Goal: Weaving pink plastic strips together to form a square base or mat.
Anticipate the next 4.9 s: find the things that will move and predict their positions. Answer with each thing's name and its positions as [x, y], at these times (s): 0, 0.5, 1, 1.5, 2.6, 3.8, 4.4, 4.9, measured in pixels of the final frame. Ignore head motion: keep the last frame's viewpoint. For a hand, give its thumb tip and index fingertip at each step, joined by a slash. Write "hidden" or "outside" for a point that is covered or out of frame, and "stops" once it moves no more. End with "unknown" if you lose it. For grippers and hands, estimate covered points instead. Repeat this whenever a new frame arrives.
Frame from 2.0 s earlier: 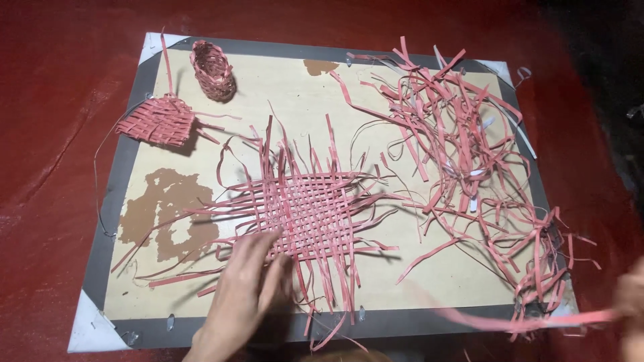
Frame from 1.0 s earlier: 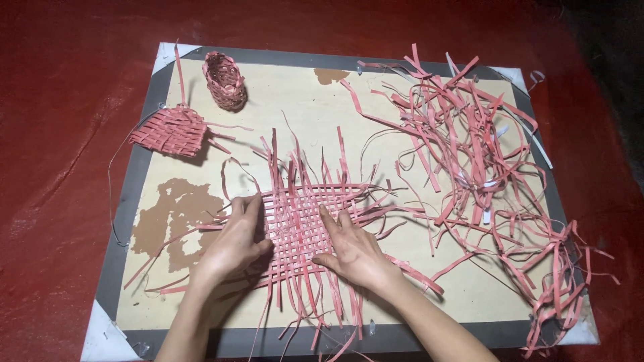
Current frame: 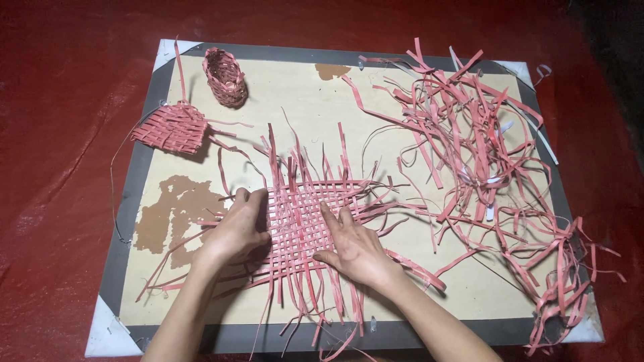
pink woven square mat: [303, 226] [304, 227] [305, 227] [310, 227] [339, 267] [323, 226] [309, 232] [319, 234]
long pink plastic strip: [418, 269] [418, 269] [419, 270] [405, 328] [368, 265] [316, 179] [373, 161] [346, 130]
left hand: [265, 238]/[263, 194] [272, 241]/[263, 194] [273, 240]/[268, 195] [270, 230]/[275, 207] [322, 252]/[334, 238] [300, 187]/[305, 184] [356, 178]/[361, 176] [349, 150]/[359, 141]
right hand: [315, 262]/[321, 207] [315, 262]/[321, 207] [315, 262]/[321, 207] [326, 256]/[329, 206] outside/[518, 310] [366, 222]/[359, 198] [333, 231]/[340, 189] [357, 183]/[350, 160]

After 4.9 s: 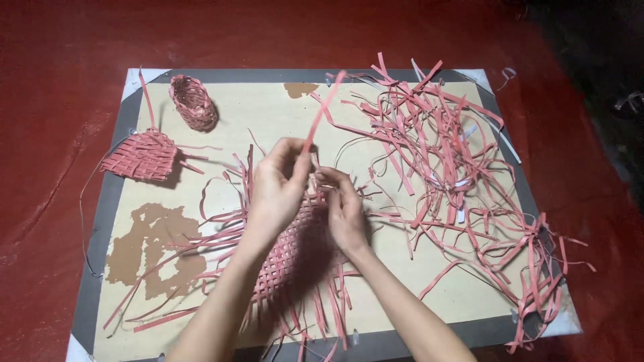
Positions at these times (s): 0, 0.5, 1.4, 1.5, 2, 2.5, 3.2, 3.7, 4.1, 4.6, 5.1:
long pink plastic strip: [308, 144] [302, 179] [302, 178] [302, 179] [315, 184] [313, 184] [313, 184] [315, 195] [257, 201] [279, 222] [277, 229]
left hand: [312, 163]/[322, 154] [301, 197]/[308, 192] [299, 186]/[308, 172] [302, 185]/[308, 173] [307, 194]/[320, 195] [307, 193]/[318, 195] [307, 192]/[310, 191] [310, 200]/[315, 196] [312, 200]/[317, 196] [307, 207]/[312, 199] [306, 214]/[309, 201]
right hand: [330, 193]/[320, 172] [341, 185]/[338, 170] [338, 192]/[320, 187] [340, 191]/[324, 184] [332, 186]/[326, 179] [324, 182]/[323, 181] [330, 192]/[331, 190] [344, 196]/[333, 190] [337, 193]/[314, 188] [337, 202]/[319, 187] [332, 206]/[318, 190]

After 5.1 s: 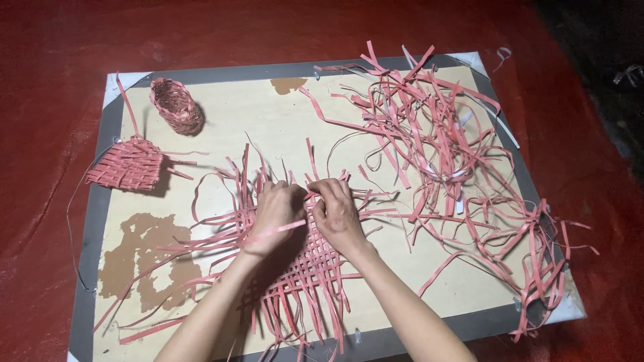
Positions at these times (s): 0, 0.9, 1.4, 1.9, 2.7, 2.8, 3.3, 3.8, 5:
pink woven square mat: [297, 246] [296, 248] [291, 231] [300, 248] [300, 250] [300, 249] [299, 243] [296, 244] [294, 246]
long pink plastic strip: [270, 232] [263, 228] [275, 204] [266, 248] [277, 225] [305, 222] [348, 211] [320, 218] [288, 211]
left hand: [299, 214]/[302, 200] [289, 183]/[293, 189] [317, 254]/[316, 247] [299, 188]/[300, 193] [306, 208]/[310, 200] [304, 209]/[305, 207] [299, 190]/[300, 190] [305, 195]/[306, 191] [295, 191]/[290, 187]
right hand: [324, 205]/[309, 190] [322, 206]/[310, 191] [321, 205]/[311, 181] [322, 205]/[310, 185] [317, 189]/[315, 187] [319, 189]/[315, 187] [318, 185]/[316, 186] [315, 190]/[315, 185] [315, 192]/[311, 191]

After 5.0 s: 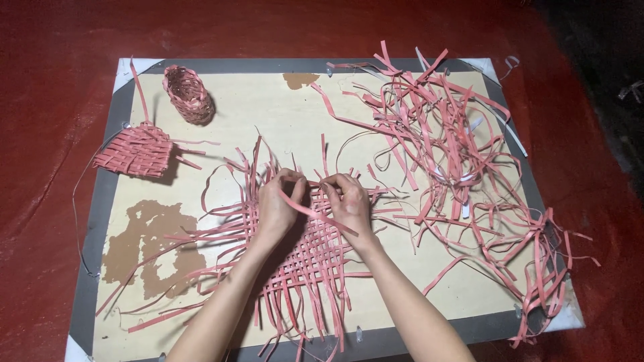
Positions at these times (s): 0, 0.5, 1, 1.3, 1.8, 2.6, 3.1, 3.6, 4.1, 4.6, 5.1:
long pink plastic strip: [296, 205] [301, 204] [266, 223] [271, 231] [277, 213] [260, 180] [255, 163] [270, 187] [275, 186] [272, 201] [306, 209]
left hand: [304, 185]/[300, 182] [299, 194]/[296, 192] [279, 190]/[285, 169] [282, 183]/[276, 167] [287, 183]/[289, 177] [288, 191]/[265, 154] [290, 185]/[255, 151] [264, 171]/[272, 158] [275, 195]/[273, 186] [274, 192]/[273, 180] [274, 191]/[279, 182]
right hand: [325, 187]/[320, 187] [316, 193]/[312, 188] [316, 189]/[314, 186] [311, 189]/[313, 187] [311, 188]/[315, 186] [306, 183]/[316, 189] [304, 198]/[305, 181] [300, 193]/[301, 183] [311, 194]/[305, 183] [294, 191]/[287, 183] [293, 183]/[290, 181]

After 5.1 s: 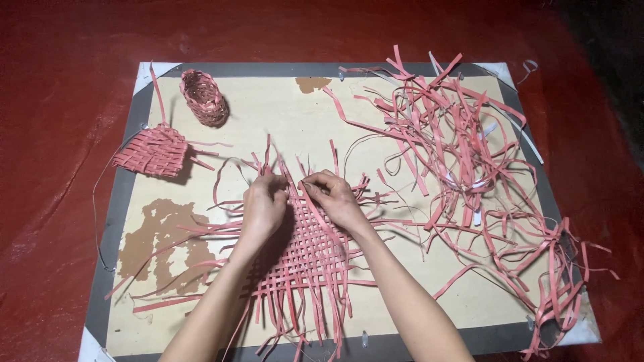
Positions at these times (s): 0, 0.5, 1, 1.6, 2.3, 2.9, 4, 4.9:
long pink plastic strip: [314, 212] [312, 215] [297, 216] [299, 210] [302, 215] [285, 215] [265, 228] [258, 191]
left hand: [283, 193]/[289, 184] [285, 182]/[283, 179] [283, 188]/[283, 184] [280, 187]/[270, 166] [286, 178]/[282, 175] [300, 198]/[297, 194] [280, 197]/[283, 185] [271, 206]/[277, 200]
right hand: [302, 186]/[299, 184] [301, 187]/[298, 184] [296, 189]/[294, 185] [298, 186]/[296, 182] [301, 187]/[298, 182] [298, 189]/[297, 182] [293, 190]/[295, 186] [284, 199]/[280, 190]

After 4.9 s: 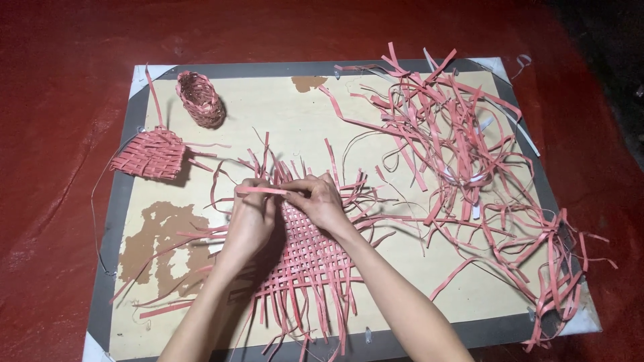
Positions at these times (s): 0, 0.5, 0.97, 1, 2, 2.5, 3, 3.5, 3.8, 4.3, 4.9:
long pink plastic strip: [257, 190] [236, 175] [280, 183] [276, 176] [316, 196] [312, 206] [291, 197] [272, 140] [278, 144] [267, 163] [248, 208]
left hand: [270, 205]/[276, 199] [261, 209]/[275, 198] [278, 195]/[294, 186] [271, 199]/[288, 193] [277, 192]/[266, 176] [281, 189]/[266, 172] [280, 202]/[283, 194] [277, 191]/[279, 181] [275, 189]/[272, 178] [272, 190]/[277, 184] [263, 197]/[263, 182]

